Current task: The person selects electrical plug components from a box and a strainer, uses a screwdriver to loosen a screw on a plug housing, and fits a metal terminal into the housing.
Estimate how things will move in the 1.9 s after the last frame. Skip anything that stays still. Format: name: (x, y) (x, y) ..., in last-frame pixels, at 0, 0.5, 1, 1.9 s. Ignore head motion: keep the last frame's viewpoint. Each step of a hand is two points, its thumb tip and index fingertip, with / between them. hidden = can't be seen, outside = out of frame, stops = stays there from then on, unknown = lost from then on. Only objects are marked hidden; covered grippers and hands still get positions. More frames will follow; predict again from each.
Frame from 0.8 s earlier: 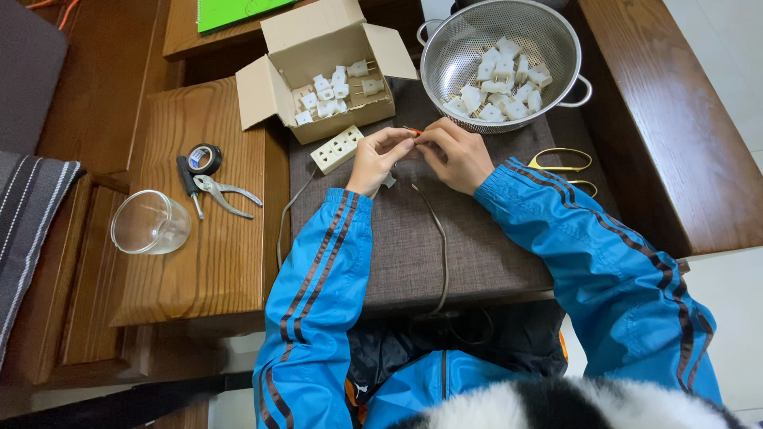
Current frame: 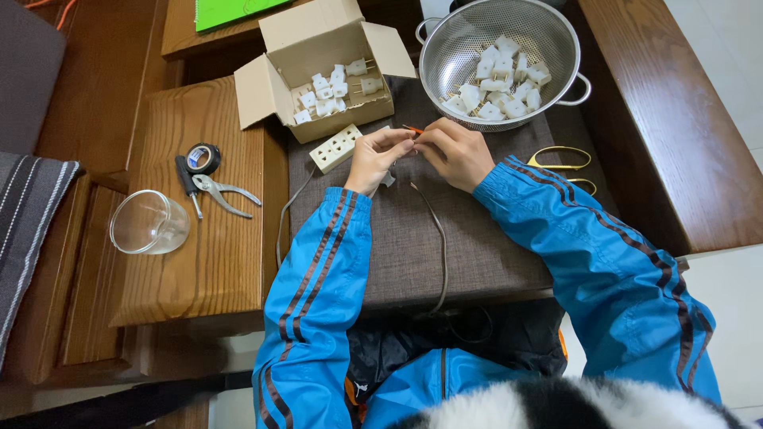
brass plug terminal pin: (408, 136) (403, 128) (380, 123) (385, 126)
left hand: (414, 141)/(413, 130) (407, 135)/(405, 117) (376, 118)/(379, 105) (384, 122)/(382, 104)
right hand: (418, 143)/(420, 140) (420, 140)/(417, 132) (413, 194)/(423, 186) (410, 150)/(410, 145)

